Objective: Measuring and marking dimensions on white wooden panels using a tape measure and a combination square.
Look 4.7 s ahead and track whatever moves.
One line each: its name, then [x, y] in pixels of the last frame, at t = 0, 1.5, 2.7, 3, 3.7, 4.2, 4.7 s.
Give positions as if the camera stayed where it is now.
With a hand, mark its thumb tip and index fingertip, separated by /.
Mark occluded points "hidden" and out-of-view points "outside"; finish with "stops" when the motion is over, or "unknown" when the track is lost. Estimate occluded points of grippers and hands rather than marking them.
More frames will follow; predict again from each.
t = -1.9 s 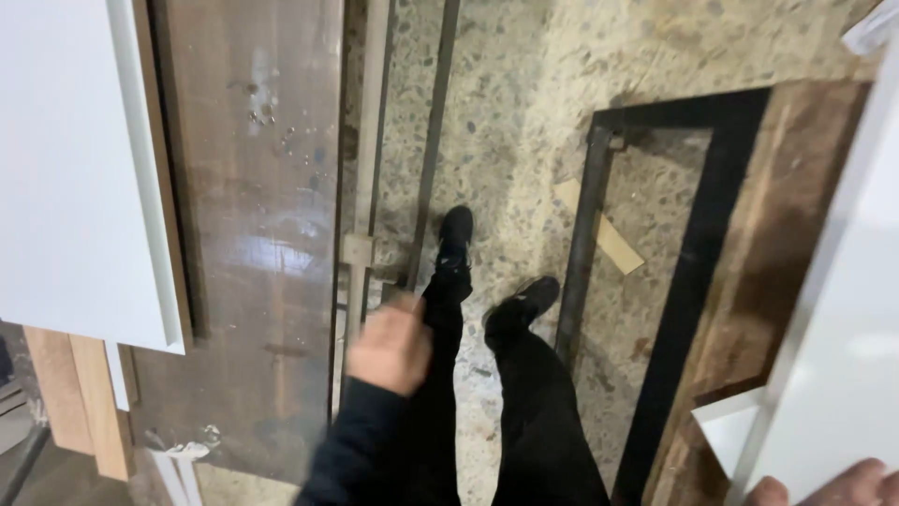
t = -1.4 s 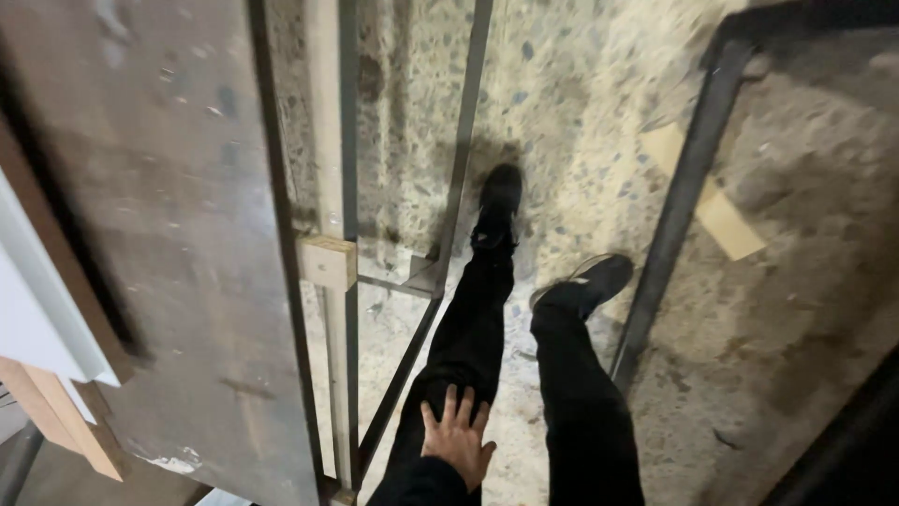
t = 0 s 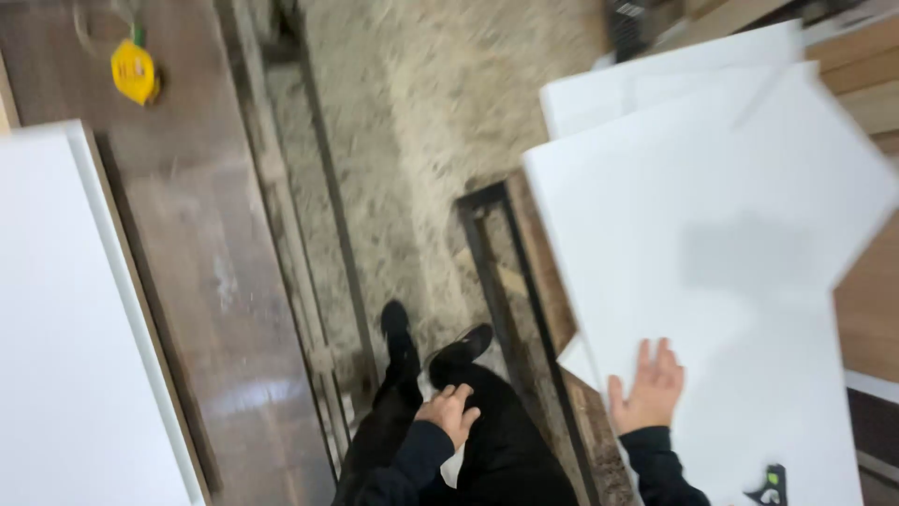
large white rectangular panel: [695, 330] [677, 324] [623, 219] [723, 251] stops
blue ballpoint pen: hidden [656, 87] [658, 9] [674, 261] [733, 497] outside [828, 354]
combination square with steel ruler: [770, 488] [770, 488] [770, 488] [770, 488] [759, 481] [788, 504] outside
left hand: [474, 411]/[469, 394] [587, 56]/[589, 52] [616, 20]/[615, 15] [622, 244]/[626, 243] [608, 411]/[657, 413] [622, 410]/[669, 412] [853, 316]/[847, 301]
right hand: [612, 379]/[649, 344] [546, 439]/[508, 442] [600, 407]/[595, 427] [664, 437]/[710, 455] [716, 467]/[723, 490] outside [812, 330]/[809, 352]

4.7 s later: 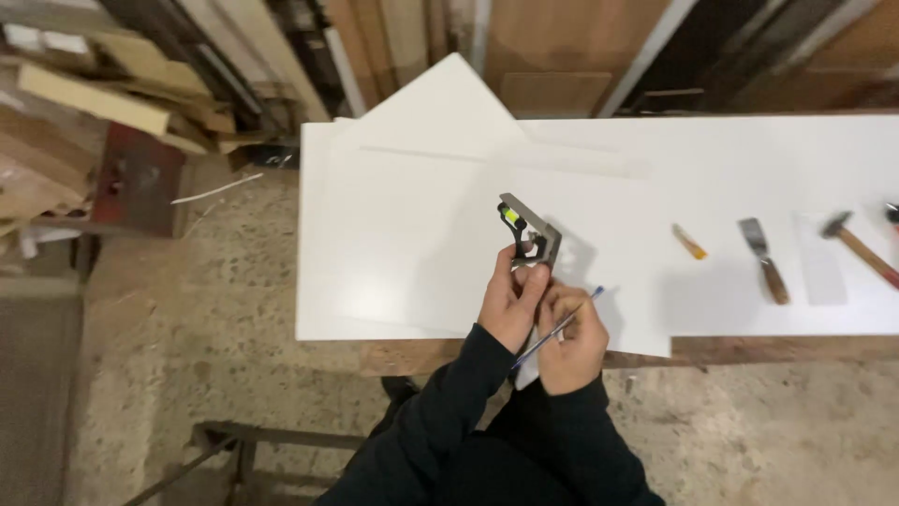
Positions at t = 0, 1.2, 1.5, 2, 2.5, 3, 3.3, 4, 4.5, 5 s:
blue ballpoint pen: [559, 326] [391, 223] [395, 202] [388, 194] [368, 199] [357, 204] [357, 208] [374, 248] [349, 277] [342, 289]
combination square with steel ruler: [531, 246] [316, 180] [315, 172] [320, 172] [320, 170] [320, 171] [320, 172] [311, 197] [302, 225] [303, 243]
left hand: [543, 269]/[536, 247] [337, 204]/[335, 185] [335, 197]/[333, 178] [338, 198]/[336, 178] [337, 196]/[337, 176] [337, 198]/[338, 177] [338, 199]/[337, 178] [330, 224]/[330, 203] [321, 253]/[321, 230] [321, 274]/[323, 251]
right hand: [547, 301]/[562, 312] [381, 218]/[381, 213] [384, 207]/[381, 207] [387, 220]/[383, 193] [379, 201]/[379, 186] [360, 200]/[360, 192] [359, 201]/[359, 195] [382, 242]/[382, 235] [354, 273]/[357, 262] [347, 286]/[351, 277]

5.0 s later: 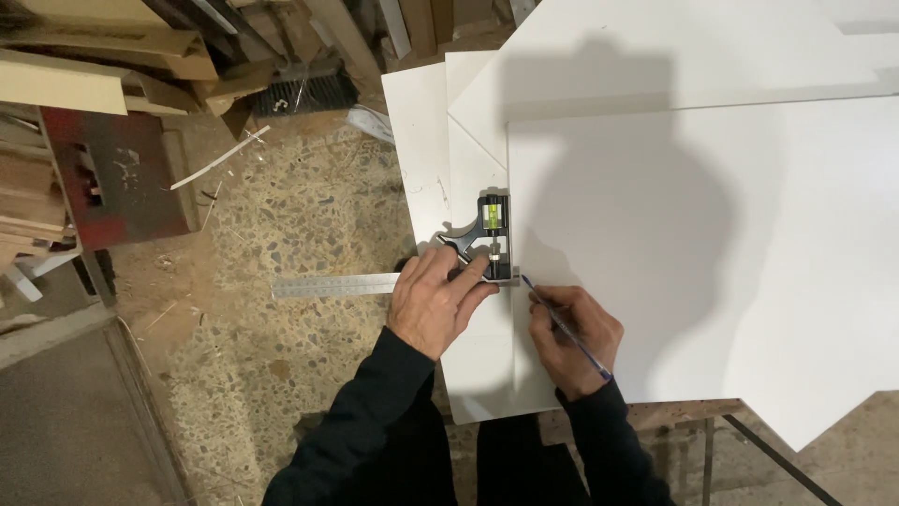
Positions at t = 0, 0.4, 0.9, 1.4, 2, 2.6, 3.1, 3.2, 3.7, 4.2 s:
blue ballpoint pen: [566, 327] [560, 325] [589, 345] [581, 411] [566, 411] [559, 411] [552, 393] [552, 382] [556, 397] [560, 389]
combination square with steel ruler: [472, 263] [468, 262] [470, 273] [473, 344] [471, 349] [472, 348] [470, 333] [471, 322] [473, 337] [476, 331]
left hand: [493, 294]/[484, 258] [490, 291]/[481, 257] [491, 303]/[479, 270] [491, 372]/[484, 339] [488, 376]/[481, 344] [487, 375]/[480, 345] [485, 360]/[478, 329] [486, 350]/[477, 318] [488, 365]/[479, 333] [492, 359]/[483, 327]
right hand: [540, 305]/[542, 291] [536, 304]/[536, 291] [562, 317]/[561, 307] [553, 383]/[558, 371] [535, 389]/[538, 374] [528, 387]/[532, 372] [525, 373]/[529, 357] [523, 361]/[527, 346] [525, 376]/[528, 362] [530, 368]/[536, 357]

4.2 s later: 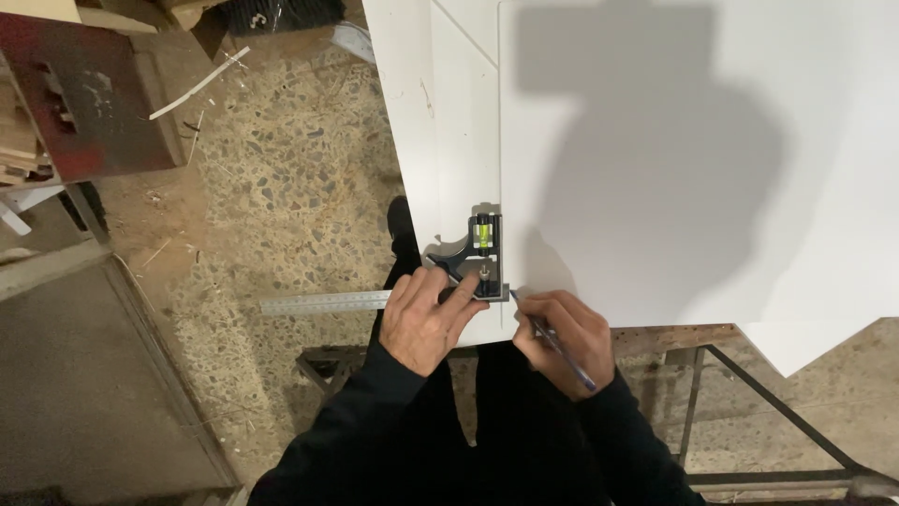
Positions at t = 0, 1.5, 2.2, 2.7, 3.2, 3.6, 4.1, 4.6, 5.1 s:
large white rectangular panel: [719, 160] [689, 106] [697, 49] [652, 82] [660, 147] stops
blue ballpoint pen: [553, 340] outside outside outside [772, 379] [714, 385] [712, 398] [716, 416] [733, 415]
combination square with steel ruler: [466, 278] [619, 248] [666, 142] [693, 396] [711, 451] [689, 455] [676, 450] [674, 451] [687, 451]
left hand: [482, 308]/[473, 274] [659, 243]/[630, 242] [708, 140]/[672, 140] [720, 378]/[693, 384] [730, 429]/[705, 434] [709, 438]/[682, 440] [697, 431]/[678, 434] [691, 433]/[672, 434] [707, 434]/[688, 436]
right hand: [523, 318]/[529, 307] outside outside outside/[881, 219] [756, 405]/[743, 398] [707, 408]/[695, 403] [702, 415]/[692, 413] [704, 429]/[689, 431] [716, 430]/[702, 430]

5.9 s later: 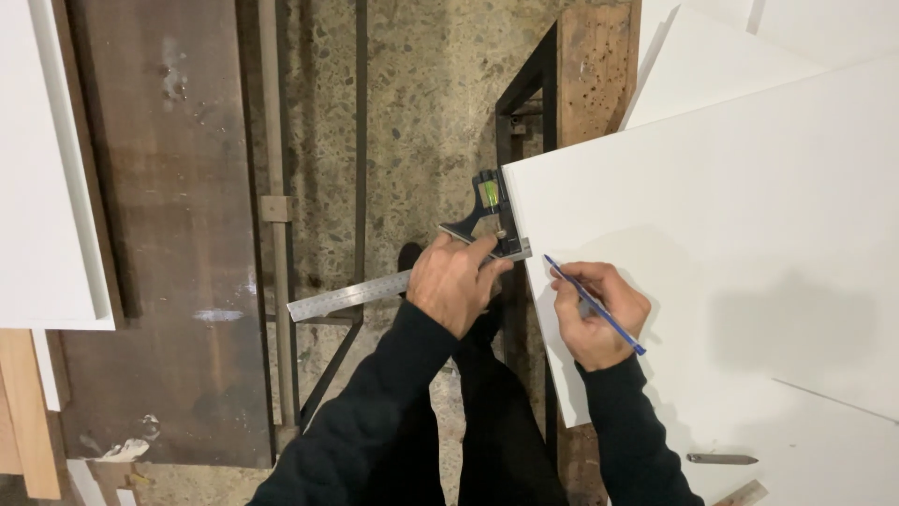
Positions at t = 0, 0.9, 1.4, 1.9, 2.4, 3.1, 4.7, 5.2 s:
blue ballpoint pen: [594, 304] [589, 355] [594, 371] [626, 389] [592, 392] [627, 456] outside hidden
combination square with steel ruler: [475, 239] [488, 292] [494, 309] [506, 326] [497, 337] [495, 377] hidden hidden
left hand: [507, 264]/[492, 245] [521, 317]/[504, 302] [523, 335]/[512, 313] [532, 351]/[521, 325] [524, 360]/[514, 333] [517, 396]/[510, 363] [527, 449]/[512, 398] [282, 111]/[272, 94]
right hand: [565, 278]/[566, 268] [561, 326]/[563, 316] [568, 341]/[568, 331] [591, 354]/[590, 344] [563, 363]/[564, 353] [587, 406]/[591, 392] outside unknown

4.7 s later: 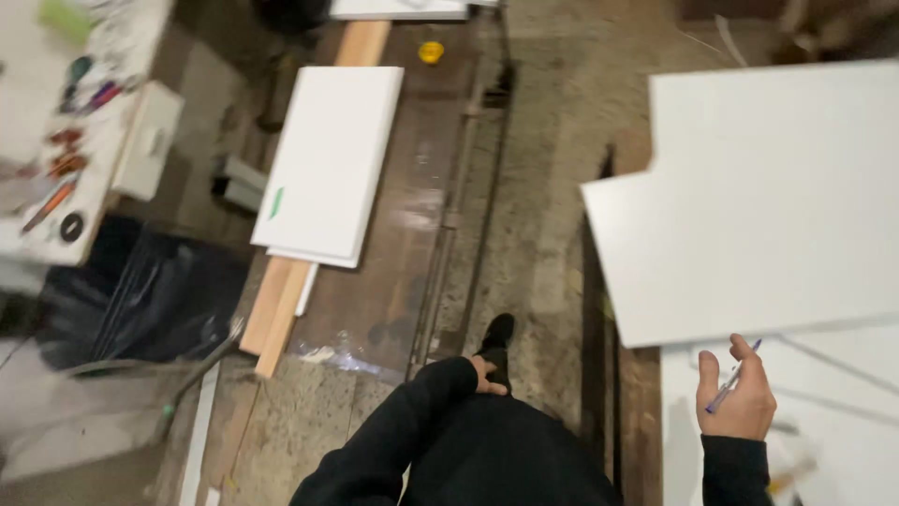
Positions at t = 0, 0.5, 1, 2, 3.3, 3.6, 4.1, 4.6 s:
large white rectangular panel: [780, 236] [780, 236] [780, 236] [692, 260] [669, 233] stops
blue ballpoint pen: [735, 375] hidden hidden [557, 313] [531, 208] [508, 281] [526, 296] [525, 293]
yellow tape measure: [431, 52] [431, 52] [398, 75] [538, 220] [516, 205] [555, 166] [586, 132] [588, 134]
left hand: [501, 388]/[492, 362] [389, 146]/[384, 140] [399, 59]/[394, 34] [557, 197]/[555, 189] [548, 153]/[570, 155] [566, 135]/[583, 146] [597, 120]/[599, 117] [601, 123]/[604, 116]

